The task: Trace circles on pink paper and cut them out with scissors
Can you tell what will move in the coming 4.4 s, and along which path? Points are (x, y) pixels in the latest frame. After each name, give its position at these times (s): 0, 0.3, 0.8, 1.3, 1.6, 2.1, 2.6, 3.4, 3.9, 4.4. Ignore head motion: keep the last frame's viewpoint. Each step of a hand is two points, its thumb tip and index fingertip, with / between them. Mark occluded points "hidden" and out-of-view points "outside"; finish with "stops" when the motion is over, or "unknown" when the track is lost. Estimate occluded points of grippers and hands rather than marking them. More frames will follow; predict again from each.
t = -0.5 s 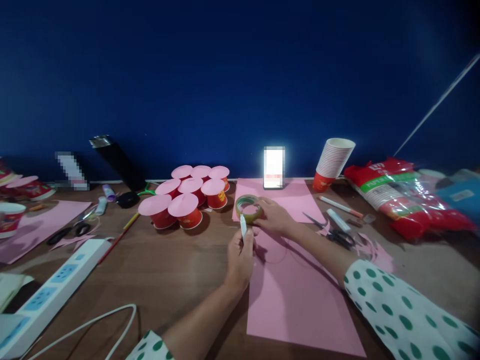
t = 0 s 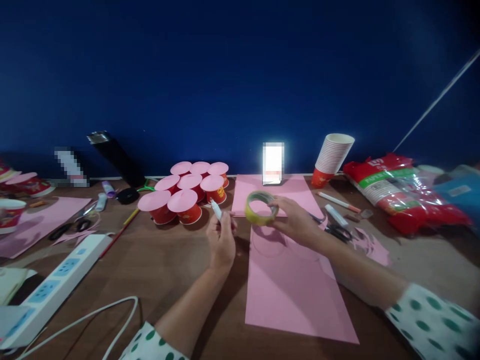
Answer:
yellow-green tape roll: (261, 208) (284, 268) (271, 290) (273, 286) (275, 283) (284, 270) (358, 200) (347, 193) stops
white marker pen: (217, 211) (225, 213) (230, 216) (233, 215) (234, 215) (235, 215) (239, 215) (256, 228) (267, 232) (279, 236)
left hand: (229, 213)/(234, 217) (234, 214)/(239, 218) (239, 216)/(243, 222) (240, 217)/(244, 223) (241, 218)/(245, 224) (242, 218)/(247, 225) (245, 219)/(247, 224) (256, 225)/(263, 223) (270, 240)/(275, 230) (273, 243)/(274, 238)
right hand: (267, 223)/(268, 207) (303, 282)/(292, 261) (293, 306)/(279, 287) (293, 301)/(279, 283) (296, 301)/(282, 278) (302, 287)/(293, 265) (356, 209)/(363, 201) (318, 217)/(317, 205) (313, 235)/(306, 232) (354, 215)/(353, 216)

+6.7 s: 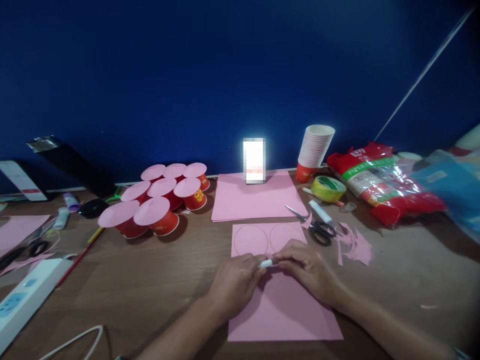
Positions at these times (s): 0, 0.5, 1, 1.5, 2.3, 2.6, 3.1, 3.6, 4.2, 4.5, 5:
white marker pen: (265, 263) (272, 245) (354, 214) (351, 217) stops
black-handled scissors: (314, 226) (314, 226) (314, 226) (317, 228) (324, 233) (317, 231) (252, 277) (241, 262) (248, 268) (248, 280) (291, 253)
pink paper with two traced circles: (280, 281) (280, 281) (280, 281) (280, 281) (270, 277) stops
left hand: (262, 269)/(271, 260) (261, 264)/(258, 235) (247, 248)/(240, 229) (262, 274)/(243, 228) (254, 269)/(242, 227) (252, 261)/(240, 225) (259, 260)/(266, 248) (244, 242)/(249, 241) (247, 243)/(254, 249) (251, 255)/(255, 261) (226, 229)/(233, 229)
right hand: (280, 262)/(273, 261) (296, 239)/(291, 237) (378, 222)/(377, 218) unknown

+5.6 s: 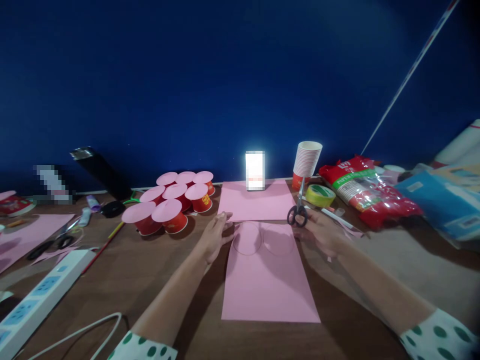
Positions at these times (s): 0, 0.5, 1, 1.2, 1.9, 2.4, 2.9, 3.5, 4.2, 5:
black-handled scissors: (299, 208) (292, 210) (295, 211) (296, 210) (281, 230) (276, 241) (280, 253) (277, 248) (278, 245) (279, 244)
pink paper with two traced circles: (268, 269) (267, 274) (272, 280) (269, 272) (253, 221) (254, 222) (248, 194) (255, 198) stops
left hand: (225, 212)/(232, 215) (245, 220)/(243, 226) (257, 232)/(253, 239) (252, 228)/(249, 233) (230, 218)/(231, 217) (227, 220)/(229, 219) (220, 203)/(217, 201) (225, 205)/(223, 204) (229, 207)/(227, 206) (228, 207)/(227, 206)
right hand: (294, 216)/(292, 217) (289, 217)/(287, 219) (291, 218)/(290, 219) (292, 217)/(292, 218) (280, 242)/(276, 224) (275, 250)/(270, 236) (274, 260)/(273, 256) (273, 254)/(272, 251) (275, 251)/(272, 249) (274, 249)/(274, 247)

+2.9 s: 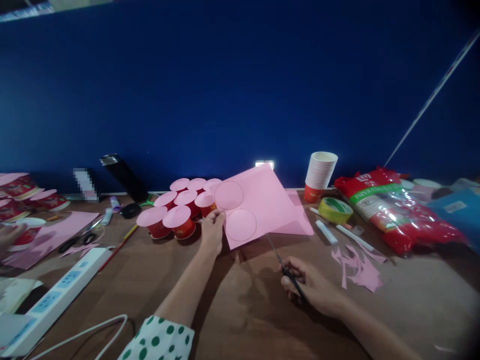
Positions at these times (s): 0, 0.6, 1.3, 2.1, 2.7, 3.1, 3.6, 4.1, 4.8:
black-handled scissors: (287, 272) (284, 267) (285, 263) (286, 262) (287, 261) stops
pink paper with two traced circles: (255, 206) (262, 210) (265, 214) (264, 213) (265, 214) (265, 214) (268, 219) (273, 220) (267, 217)
left hand: (227, 212)/(225, 211) (232, 216)/(230, 214) (235, 218)/(234, 216) (235, 218)/(234, 216) (236, 218)/(235, 216) (236, 219)/(236, 216) (239, 220)/(238, 218) (242, 222)/(242, 222) (243, 222)/(242, 222)
right hand: (279, 280)/(279, 275) (279, 273)/(279, 269) (281, 270)/(279, 266) (280, 268)/(281, 265) (281, 266)/(280, 262) (281, 266)/(280, 263) (281, 264)/(281, 265) stops

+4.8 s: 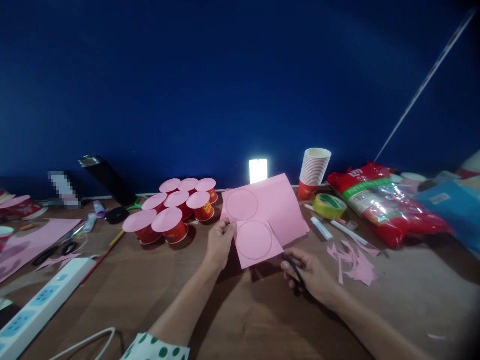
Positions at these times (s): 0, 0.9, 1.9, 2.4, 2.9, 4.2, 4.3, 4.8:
black-handled scissors: (288, 261) (291, 258) (290, 255) (292, 255) (293, 253) (297, 256) stops
pink paper with two traced circles: (263, 217) (272, 221) (269, 228) (273, 230) (276, 232) (275, 238) stops
left hand: (238, 223)/(238, 222) (244, 227)/(242, 232) (247, 228)/(247, 227) (250, 230)/(250, 231) (253, 232)/(253, 233) (255, 233)/(254, 237) stops

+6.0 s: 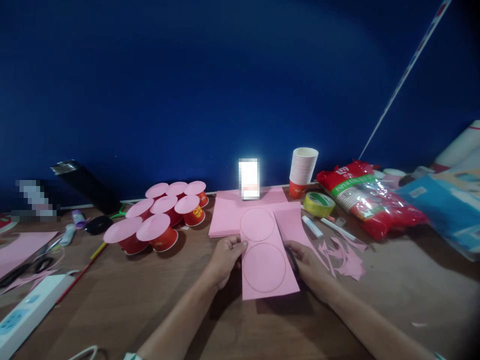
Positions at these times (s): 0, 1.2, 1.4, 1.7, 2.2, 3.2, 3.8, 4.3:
black-handled scissors: (289, 253) (292, 251) (289, 244) (290, 243) (295, 239) (293, 245) (311, 228) (303, 236)
pink paper with two traced circles: (271, 248) (267, 257) (264, 255) (246, 258) (244, 265) (255, 277) (269, 241) (245, 221)
left hand: (251, 241)/(251, 246) (254, 247)/(254, 251) (250, 245)/(249, 251) (238, 243)/(236, 246) (237, 246)/(239, 250) (245, 245)/(250, 248) (253, 247)/(254, 243) (232, 230)/(230, 229)
right hand: (278, 254)/(275, 248) (282, 249)/(278, 245) (282, 245)/(281, 243) (282, 245)/(286, 238) (283, 245)/(285, 233) (281, 254)/(283, 239) (297, 233)/(298, 222) (291, 240)/(293, 226)

